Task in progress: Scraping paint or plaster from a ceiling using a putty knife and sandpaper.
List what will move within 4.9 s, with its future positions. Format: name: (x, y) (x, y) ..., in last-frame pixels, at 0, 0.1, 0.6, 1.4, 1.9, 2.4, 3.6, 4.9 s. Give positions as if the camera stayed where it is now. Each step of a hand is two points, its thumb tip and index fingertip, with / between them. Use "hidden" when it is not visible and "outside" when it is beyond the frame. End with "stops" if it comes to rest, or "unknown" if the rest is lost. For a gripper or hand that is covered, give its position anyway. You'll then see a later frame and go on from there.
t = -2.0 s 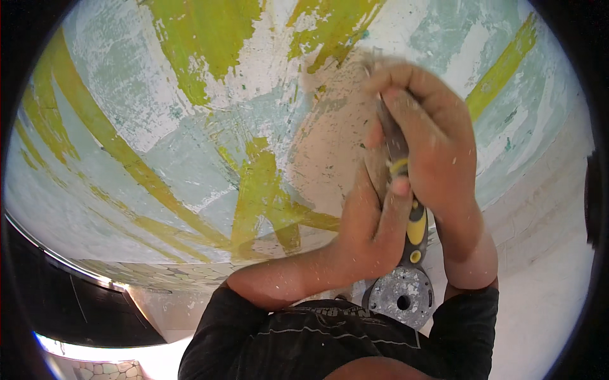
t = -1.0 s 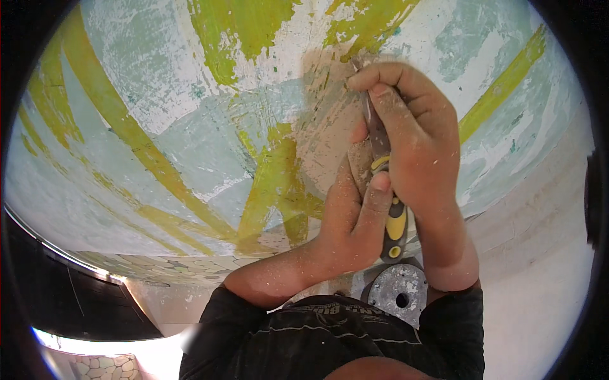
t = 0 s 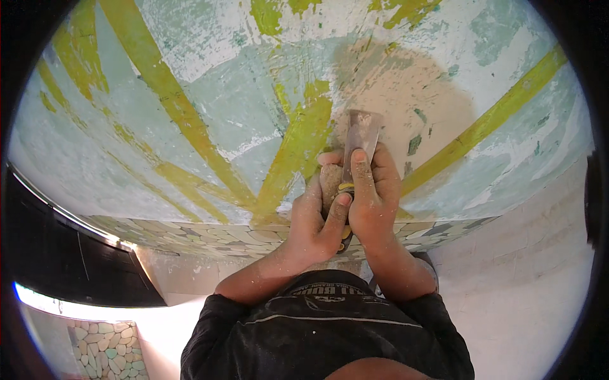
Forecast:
putty knife with yellow and black handle: (349, 180) (342, 188) (336, 184) (328, 199) (332, 183) (327, 198) stops
folded sandpaper: (330, 185) (327, 189) (320, 184) (315, 200) (319, 183) (315, 197) stops
left hand: (343, 196)/(337, 167) (340, 202)/(335, 174) (336, 193)/(340, 158) (327, 205)/(330, 175) (330, 192)/(333, 166) (327, 203)/(327, 173) (328, 202)/(330, 178) (327, 202)/(334, 173)
right hand: (361, 154)/(356, 142) (350, 159)/(336, 153) (346, 148)/(330, 142) (336, 164)/(324, 162) (342, 147)/(330, 141) (337, 162)/(328, 160) (339, 153)/(325, 156) (344, 141)/(329, 146)

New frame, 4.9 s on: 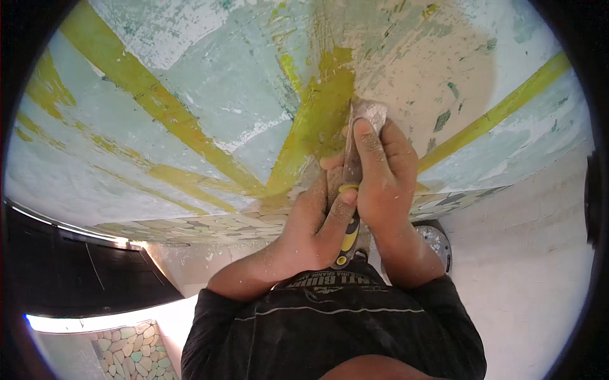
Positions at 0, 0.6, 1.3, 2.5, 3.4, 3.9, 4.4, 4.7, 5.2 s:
putty knife with yellow and black handle: (350, 183) (350, 165) (350, 163) (334, 161) (323, 179) (323, 163) (324, 178) (319, 188) (326, 195)
folded sandpaper: (334, 183) (334, 165) (337, 164) (324, 162) (315, 181) (314, 166) (316, 180) (312, 186) (315, 196)
left hand: (351, 190)/(355, 156) (345, 174)/(358, 145) (349, 174)/(355, 128) (334, 167)/(341, 131) (324, 182)/(330, 144) (326, 172)/(335, 128) (325, 185)/(335, 150) (322, 189)/(328, 155) (326, 202)/(326, 176)
right hand: (368, 119)/(348, 124) (361, 97)/(344, 108) (356, 92)/(343, 105) (324, 91)/(321, 107) (313, 111)/(314, 129) (312, 92)/(311, 107) (316, 111)/(316, 124) (312, 125)/(315, 131) (330, 156)/(328, 163)

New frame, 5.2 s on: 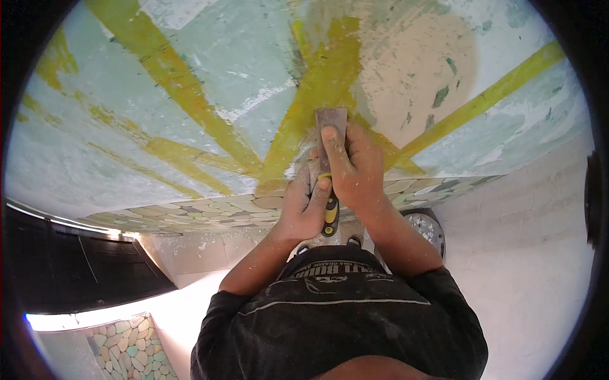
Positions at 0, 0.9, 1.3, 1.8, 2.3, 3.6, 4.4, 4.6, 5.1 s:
putty knife with yellow and black handle: (324, 172) (365, 172) (367, 169) (376, 177) (383, 181) (389, 175) (391, 173) (391, 174) (385, 179)
folded sandpaper: (313, 174) (353, 173) (356, 169) (367, 176) (374, 180) (380, 173) (379, 173) (381, 174) (375, 182)
left hand: (324, 179)/(324, 154) (368, 180)/(362, 152) (367, 177)/(361, 149) (380, 186)/(373, 156) (386, 188)/(383, 169) (391, 179)/(388, 159) (390, 180)/(387, 163) (392, 180)/(389, 157) (385, 185)/(382, 162)
right hand: (329, 131)/(326, 139) (374, 159)/(370, 137) (378, 156)/(374, 134) (382, 159)/(369, 160) (391, 160)/(375, 163) (393, 151)/(381, 158) (400, 145)/(386, 148) (398, 148)/(386, 153) (391, 154)/(382, 160)

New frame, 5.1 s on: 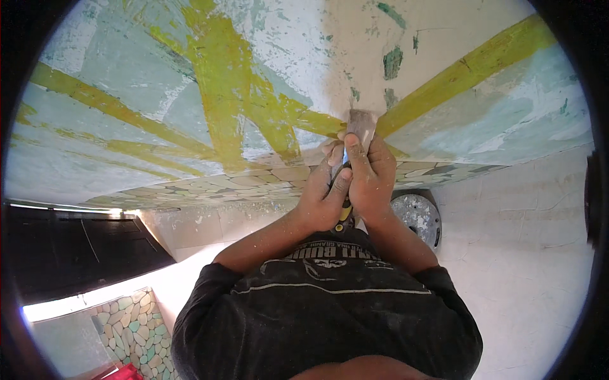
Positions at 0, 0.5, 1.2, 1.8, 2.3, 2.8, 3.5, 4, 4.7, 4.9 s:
putty knife with yellow and black handle: (346, 165) (345, 165) (344, 166) (341, 164) (336, 170) (325, 157) (316, 152) (317, 161) (315, 163) (314, 155)
folded sandpaper: (336, 167) (334, 164) (334, 165) (332, 164) (328, 170) (316, 159) (304, 152) (308, 161) (306, 162) (303, 155)
left hand: (347, 172)/(347, 145) (348, 171)/(348, 144) (345, 173)/(347, 149) (340, 168)/(343, 143) (338, 174)/(339, 152) (326, 166)/(330, 143) (318, 162)/(321, 141) (318, 168)/(320, 142) (318, 170)/(320, 147) (315, 162)/(321, 136)
right hand: (352, 137)/(343, 143) (350, 138)/(341, 143) (349, 139)/(342, 146) (344, 139)/(337, 145) (337, 147)/(332, 157) (322, 130)/(322, 148) (316, 124)/(311, 134) (316, 135)/(311, 143) (320, 135)/(311, 142) (316, 125)/(310, 132)

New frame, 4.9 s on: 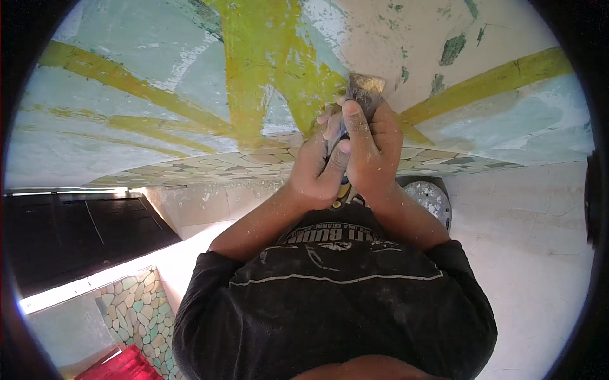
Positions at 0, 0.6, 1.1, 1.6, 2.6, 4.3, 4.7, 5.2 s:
putty knife with yellow and black handle: (345, 137) (347, 138) (352, 144) (354, 141) (356, 139) (356, 137) (355, 140) (360, 147)
folded sandpaper: (333, 135) (335, 135) (342, 142) (344, 139) (346, 138) (347, 134) (345, 138) (349, 140)
left hand: (346, 144)/(353, 117) (346, 145)/(349, 114) (355, 153)/(360, 124) (354, 150)/(359, 122) (358, 149)/(366, 125) (358, 147)/(365, 121) (355, 147)/(358, 122) (360, 152)/(355, 122)
right hand: (352, 105)/(342, 112) (349, 109)/(348, 119) (356, 117)/(351, 119) (358, 112)/(354, 120) (359, 115)/(354, 118) (360, 116)/(355, 117) (360, 114)/(355, 122) (370, 119)/(361, 125)

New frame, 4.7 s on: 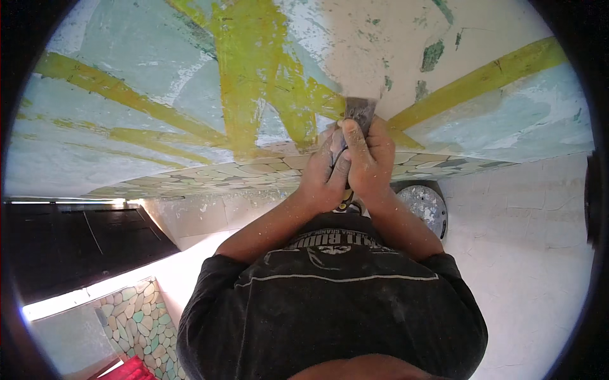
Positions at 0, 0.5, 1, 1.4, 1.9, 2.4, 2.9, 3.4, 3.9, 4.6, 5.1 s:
putty knife with yellow and black handle: (345, 148) (351, 154) (410, 140) (406, 138) (405, 138) (403, 139) (401, 139) (403, 140) (405, 141) stops
folded sandpaper: (337, 146) (340, 148) (320, 98) (339, 108) (353, 106) (336, 103) (333, 100) (348, 99) (362, 98) (361, 111) (361, 112)
left hand: (346, 154)/(349, 130) (351, 159)/(346, 130) (352, 113)/(321, 75) (351, 122)/(310, 86) (358, 122)/(324, 94) (350, 113)/(288, 91) (344, 109)/(279, 87) (355, 103)/(294, 77) (377, 106)/(315, 73) (364, 119)/(326, 87) (355, 120)/(343, 93)
right hand: (350, 122)/(345, 130) (359, 127)/(351, 133) (428, 113)/(415, 114) (421, 112)/(409, 116) (418, 114)/(408, 117) (417, 116)/(403, 116) (415, 117)/(403, 117) (418, 119)/(406, 119) (426, 122)/(414, 117) (428, 118)/(415, 117) (429, 118)/(415, 116)

